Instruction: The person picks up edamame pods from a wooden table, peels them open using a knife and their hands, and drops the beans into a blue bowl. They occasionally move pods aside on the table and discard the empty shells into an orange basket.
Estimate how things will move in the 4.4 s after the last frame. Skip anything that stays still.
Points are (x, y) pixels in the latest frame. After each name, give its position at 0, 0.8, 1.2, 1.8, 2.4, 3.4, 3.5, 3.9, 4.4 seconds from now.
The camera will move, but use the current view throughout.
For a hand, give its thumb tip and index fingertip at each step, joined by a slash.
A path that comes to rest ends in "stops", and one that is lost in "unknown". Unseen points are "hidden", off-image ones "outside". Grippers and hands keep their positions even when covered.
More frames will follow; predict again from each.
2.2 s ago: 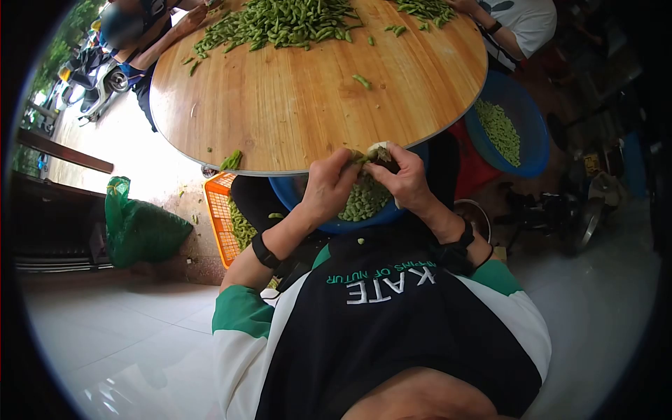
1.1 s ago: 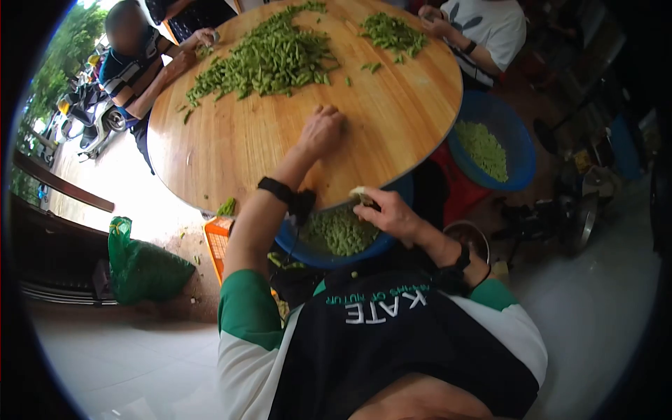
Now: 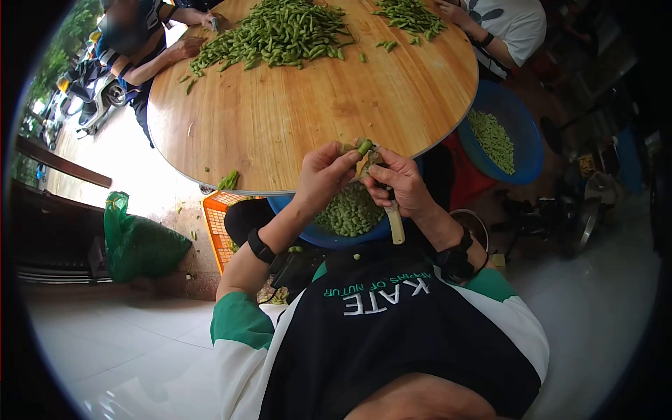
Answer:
small knife with cream handle: (392, 210) (392, 222) (391, 205) hidden hidden (434, 183) (432, 185) (429, 191) (431, 195)
bunch of edamame pods: (303, 44) (303, 44) (303, 44) (303, 44) (303, 44) (325, 82) (326, 95) (314, 100) (314, 100)
left hand: (355, 153)/(357, 159) (350, 167)/(352, 158) (347, 164)/(347, 160) (320, 204)/(328, 192) (295, 56)/(291, 38) (335, 64)/(326, 49) (338, 77)/(329, 59) (285, 50)/(279, 43) (294, 52)/(295, 51)
right hand: (375, 167)/(358, 151) (374, 168)/(358, 158) (367, 164)/(368, 150) (363, 187)/(363, 175) (395, 168)/(397, 159) (429, 165)/(429, 161) (428, 164)/(427, 160) (423, 168)/(422, 162) (423, 169)/(422, 165)

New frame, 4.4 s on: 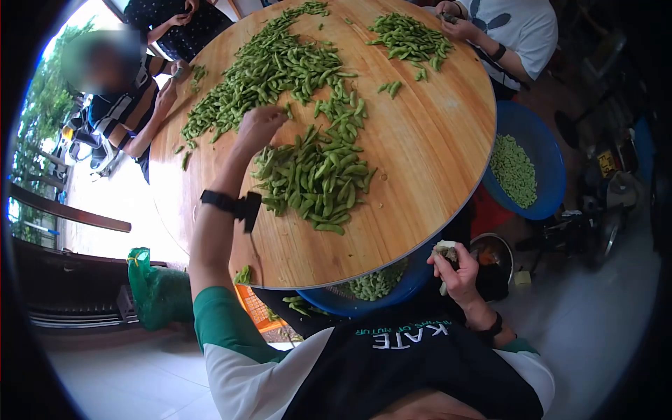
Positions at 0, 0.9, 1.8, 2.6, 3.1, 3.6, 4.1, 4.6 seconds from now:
small knife with cream handle: (445, 283) (410, 308) (405, 332) (408, 332) (404, 332) (412, 321) (418, 310) (424, 300)
green edamame pod: hidden (305, 210) (374, 285) (375, 290) (372, 284) (376, 280) (376, 287) (373, 283)
left hand: (284, 121)/(286, 117) (304, 216)/(311, 206) (367, 296)/(370, 287) (364, 298)/(367, 286) (371, 294)/(365, 288) (368, 285)/(373, 296) (372, 288)/(376, 300) (378, 281)/(382, 281)
right hand: (438, 256)/(437, 250) (397, 273)/(380, 259) (389, 302)/(369, 285) (391, 298)/(372, 291) (388, 292)/(372, 287) (383, 288)/(381, 269) (382, 291)/(379, 282) (383, 289)/(377, 283)

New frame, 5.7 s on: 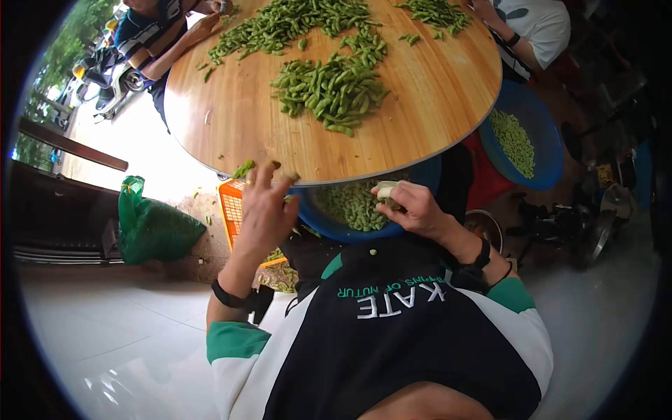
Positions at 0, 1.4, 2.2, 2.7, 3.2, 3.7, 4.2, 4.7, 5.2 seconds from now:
green edamame pod: hidden hidden hidden hidden hidden hidden (321, 108) (370, 156) (371, 162)
left hand: (290, 190)/(293, 171) (364, 178)/(365, 174) (370, 174)/(373, 172) (370, 175)/(371, 164) (367, 171)/(368, 166) (317, 137)/(319, 128) (325, 114)/(328, 112) (361, 165)/(363, 163) (362, 169)/(363, 165)
right hand: (386, 209)/(383, 195) (383, 183)/(368, 176) (390, 179)/(376, 177) (388, 173)/(374, 171) (383, 179)/(389, 160) (384, 186)/(380, 175) (392, 174)/(378, 163) (384, 173)/(367, 164) (381, 177)/(364, 163)

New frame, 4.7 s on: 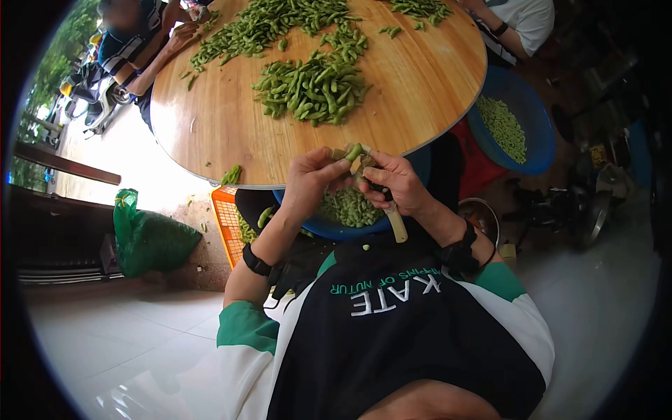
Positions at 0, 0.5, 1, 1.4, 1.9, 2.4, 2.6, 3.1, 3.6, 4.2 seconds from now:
green edamame pod: (354, 152) (355, 158) (358, 161) (359, 158) (357, 187) hidden hidden hidden hidden hidden
green edamame pod: hidden hidden hidden hidden hidden hidden hidden (312, 136) (342, 163) (346, 171)
left hand: (346, 162)/(348, 160) (348, 166)/(348, 162) (352, 171)/(346, 162) (350, 163)/(352, 176) (352, 202)/(347, 205) (290, 133)/(290, 122) (302, 113)/(298, 106) (302, 141)/(299, 141) (334, 172)/(334, 176) (331, 173)/(334, 174)
right hand: (369, 168)/(351, 160) (367, 172)/(349, 159) (371, 170)/(355, 164) (368, 176)/(356, 171) (363, 183)/(359, 168) (363, 197)/(362, 182) (372, 191)/(367, 170) (353, 173)/(342, 155) (360, 177)/(338, 159) (362, 182)/(343, 166)

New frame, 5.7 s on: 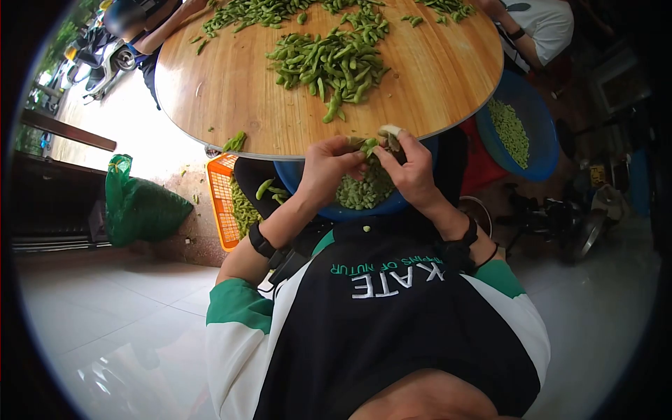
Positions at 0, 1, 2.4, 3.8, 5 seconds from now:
small knife with cream handle: hidden hidden (401, 203) (408, 214) hidden
green edamame pod: (369, 146) (368, 161) hidden hidden hidden
green edamame pod: hidden hidden (369, 140) (374, 154) (370, 163)
left hand: (363, 154)/(366, 149) (363, 175)/(363, 172) (357, 148)/(358, 147) (360, 157)/(364, 154) (364, 173)/(365, 180)
right hand: (379, 149)/(382, 136) (374, 173)/(374, 157) (379, 159)/(362, 140) (388, 164)/(366, 159) (379, 156)/(380, 145)

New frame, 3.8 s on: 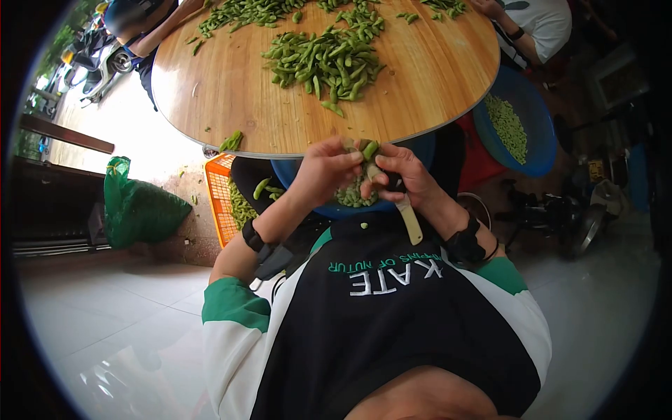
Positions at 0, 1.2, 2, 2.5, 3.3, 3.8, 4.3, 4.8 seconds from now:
small knife with cream handle: (405, 210) hidden (397, 208) (396, 199) (396, 200) (403, 205) (395, 208) hidden
green edamame pod: (332, 108) (332, 108) (332, 101) (363, 133) (361, 140) (365, 146) (363, 141) (369, 155)
left hand: (356, 153)/(360, 151) (361, 169)/(361, 177) (335, 106)/(321, 101) (354, 141)/(351, 144) (352, 145)/(356, 141) (352, 154)/(362, 156) (359, 154)/(360, 136) (364, 171)/(359, 170)
right hand: (384, 160)/(362, 156) (375, 153)/(376, 141) (385, 161)/(371, 160) (379, 147)/(357, 138) (377, 153)/(355, 144) (383, 154)/(363, 151) (379, 152)/(366, 152) (370, 166)/(371, 146)

